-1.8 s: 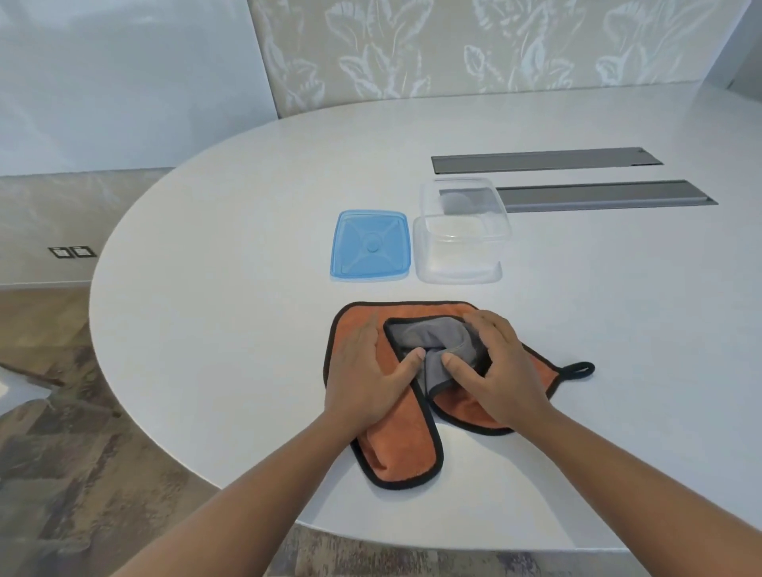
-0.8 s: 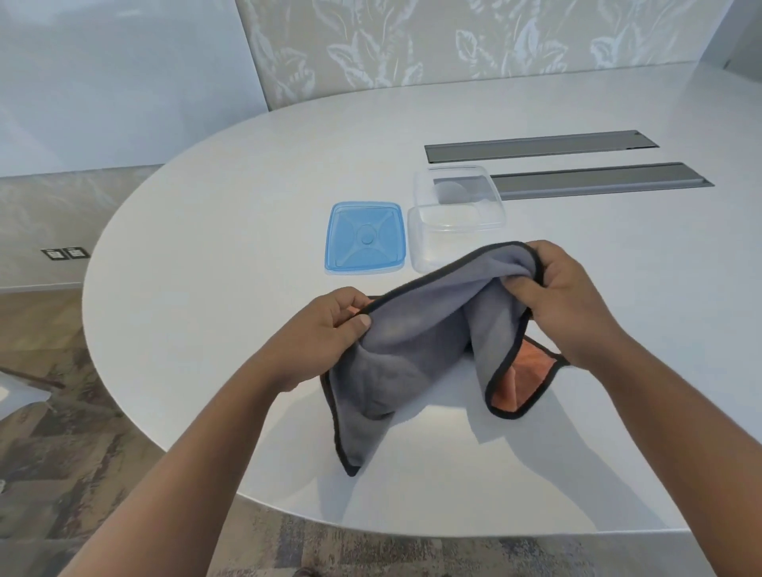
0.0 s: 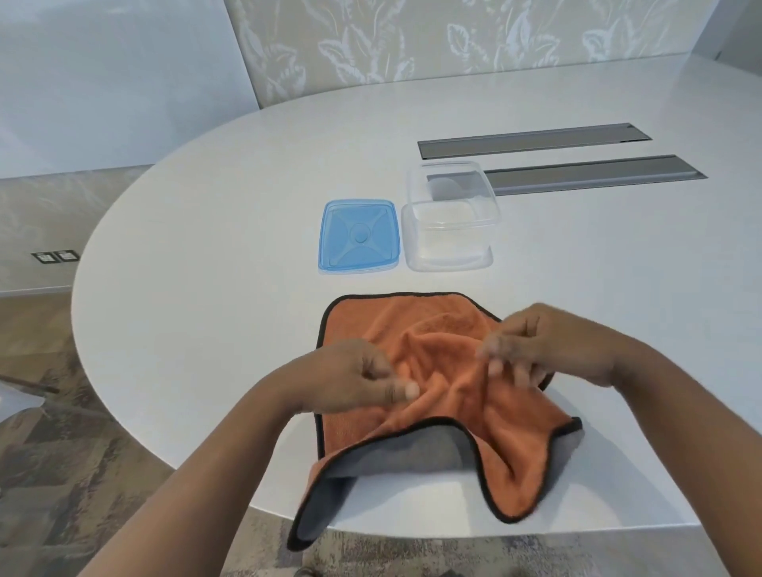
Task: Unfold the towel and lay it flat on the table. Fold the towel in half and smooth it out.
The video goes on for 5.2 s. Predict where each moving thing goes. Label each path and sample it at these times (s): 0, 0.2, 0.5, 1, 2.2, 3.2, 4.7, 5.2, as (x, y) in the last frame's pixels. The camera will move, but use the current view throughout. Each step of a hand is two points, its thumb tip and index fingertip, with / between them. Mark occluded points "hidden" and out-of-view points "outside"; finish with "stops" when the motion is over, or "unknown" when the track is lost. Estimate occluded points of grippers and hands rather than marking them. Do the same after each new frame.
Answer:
orange and gray towel with black trim: (431, 399) (448, 410) (446, 421) (449, 420) (448, 400) (450, 396) stops
left hand: (418, 391)/(376, 403) (403, 377)/(395, 332) (422, 388)/(392, 326) (418, 392)/(388, 321) (424, 370)/(400, 314) (406, 327)/(376, 285) (433, 451)/(414, 388) (386, 561)/(403, 443)
right hand: (484, 344)/(480, 360) (511, 347)/(516, 314) (506, 355)/(514, 342) (501, 360)/(507, 350) (466, 345)/(477, 306) (475, 308)/(491, 273) (483, 440)/(483, 382) (542, 562)/(494, 431)

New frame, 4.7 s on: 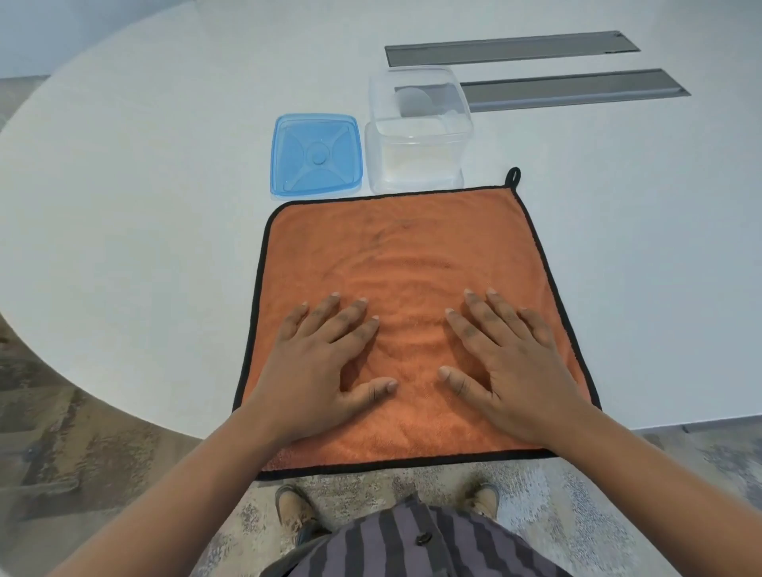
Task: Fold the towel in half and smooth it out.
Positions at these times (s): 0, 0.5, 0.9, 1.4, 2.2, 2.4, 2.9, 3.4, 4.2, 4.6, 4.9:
orange and gray towel with black trim: (411, 324) (407, 322) (405, 305) (407, 298) (404, 270) (405, 263) (401, 256) (402, 237) (401, 232) (398, 237) (397, 259)
left hand: (393, 378)/(376, 318) (347, 481)/(364, 372) (318, 416)/(331, 403) (294, 324)/(301, 327) (267, 241)/(270, 244) (265, 229)/(267, 234) (274, 214)/(270, 223) (273, 189)/(270, 199) (356, 295)/(345, 248) (286, 290)/(324, 231) (256, 318)/(298, 252)
right hand: (444, 365)/(447, 309) (495, 471)/(456, 356) (508, 406)/(485, 393) (525, 302)/(518, 299) (527, 231)/(519, 233) (530, 210)/(522, 213) (513, 204)/(513, 211) (513, 169)/(515, 180) (448, 268)/(447, 232) (512, 270)/(470, 221) (534, 290)/(480, 239)

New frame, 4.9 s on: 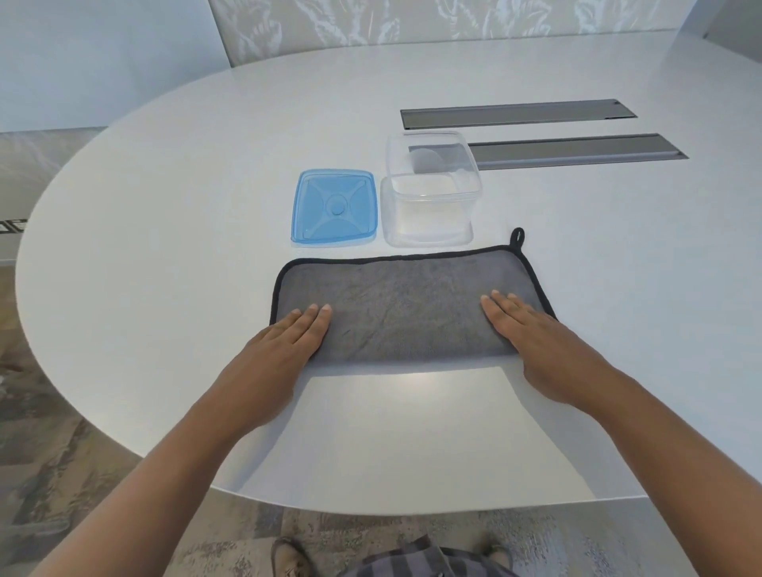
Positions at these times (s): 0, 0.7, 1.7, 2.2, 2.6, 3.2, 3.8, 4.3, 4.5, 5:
orange and gray towel with black trim: (410, 309) (405, 324) (410, 311) (407, 344) stops
left hand: (271, 362)/(316, 300) (388, 389)/(379, 323) (273, 308)/(285, 313) (292, 298)/(301, 294) (298, 290)/(266, 289) (277, 296)/(265, 306) (371, 293)/(372, 290) (360, 283)/(365, 276) (382, 312)/(388, 307) (404, 331)/(400, 302)
right hand: (544, 343)/(490, 291) (571, 355)/(499, 308) (551, 313)/(534, 303) (512, 280)/(496, 255) (502, 304)/(529, 264) (523, 312)/(520, 308) (464, 283)/(452, 272) (480, 284)/(465, 284) (461, 299)/(444, 295) (430, 306)/(431, 275)

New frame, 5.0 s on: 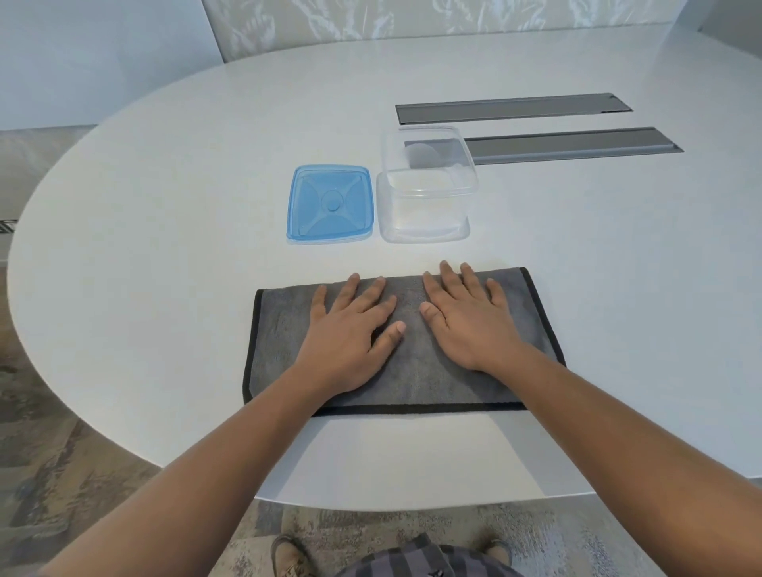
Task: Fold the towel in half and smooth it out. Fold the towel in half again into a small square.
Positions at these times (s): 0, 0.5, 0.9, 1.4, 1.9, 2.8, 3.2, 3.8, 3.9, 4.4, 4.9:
orange and gray towel with black trim: (402, 341) (403, 343) (403, 346) (402, 346) (403, 345) (438, 336) (468, 326) (485, 334) (487, 334) (474, 338) (476, 339)
left hand: (401, 326)/(397, 298) (400, 347)/(392, 317) (398, 349)/(390, 312) (380, 330)/(344, 283) (303, 294)/(260, 266) (397, 232)/(387, 232) (425, 249)/(421, 266) (474, 293)/(439, 268) (509, 346)/(460, 303) (417, 385)/(465, 333) (488, 395)/(496, 354)
right hand: (427, 302)/(427, 271) (426, 311)/(425, 289) (425, 325)/(424, 299) (432, 318)/(449, 278) (396, 288)/(405, 256) (376, 263)/(360, 266) (480, 286)/(460, 262) (517, 289)/(521, 265) (522, 295)/(523, 270) (536, 307)/(540, 263) (540, 325)/(530, 316)

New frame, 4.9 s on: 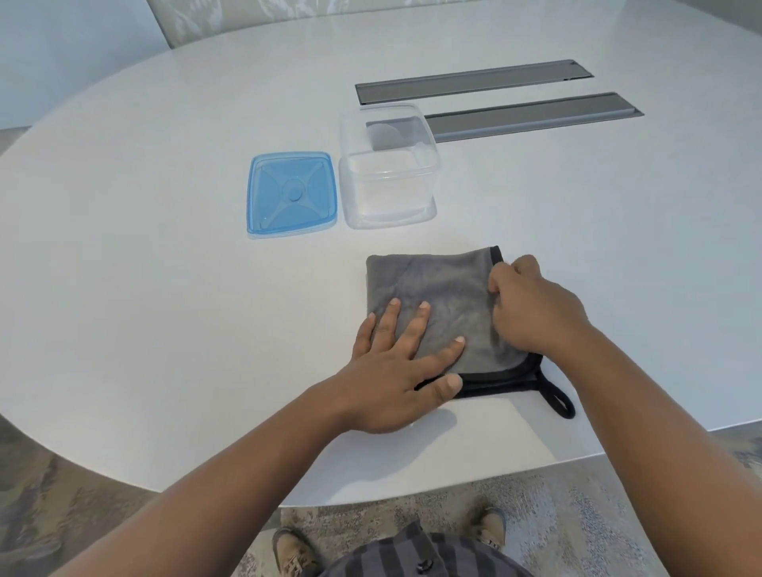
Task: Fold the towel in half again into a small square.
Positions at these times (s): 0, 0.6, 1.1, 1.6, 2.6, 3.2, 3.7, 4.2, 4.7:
orange and gray towel with black trim: (445, 321) (444, 325) (419, 319) (364, 308) stops
left hand: (458, 376)/(465, 334) (432, 304)/(436, 269) (414, 318)/(405, 267) (354, 305)/(351, 260) (336, 291)/(326, 267) (313, 262)/(290, 258) (343, 341)/(314, 305) (306, 373)/(312, 359) (302, 366)/(310, 354)
right hand: (508, 301)/(499, 293) (445, 299)/(447, 267) (420, 291)/(432, 254) (364, 282)/(376, 248) (361, 309)/(378, 263) (339, 321)/(344, 280) (348, 335)/(351, 317) (335, 370)/(338, 355) (323, 387)/(321, 369)

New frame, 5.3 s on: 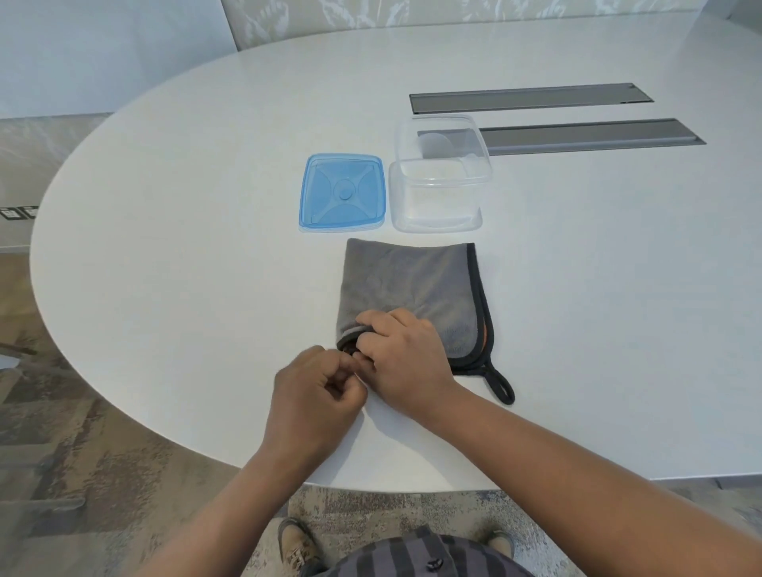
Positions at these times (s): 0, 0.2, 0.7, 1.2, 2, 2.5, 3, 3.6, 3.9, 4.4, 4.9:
orange and gray towel with black trim: (413, 303) (414, 303) (413, 304) (411, 305) (406, 308) (406, 311) (405, 311) (405, 311) (406, 311) (400, 313) (408, 322)
left hand: (344, 383)/(358, 375) (349, 362)/(339, 333) (350, 353)/(349, 346) (343, 355)/(337, 353) (338, 359)/(343, 360) (358, 332)/(354, 347) (405, 341)/(388, 284) (361, 303)/(333, 258) (357, 311)/(358, 290) (352, 315)/(363, 277) (357, 322)/(369, 289)
right hand: (358, 355)/(372, 358) (360, 352)/(367, 350) (365, 344)/(362, 340) (389, 348)/(379, 340) (487, 348)/(455, 344) (450, 355)/(436, 353) (409, 319)/(423, 279) (440, 297)/(459, 279) (444, 308)/(475, 265) (448, 312)/(444, 274) (468, 308)/(446, 296)

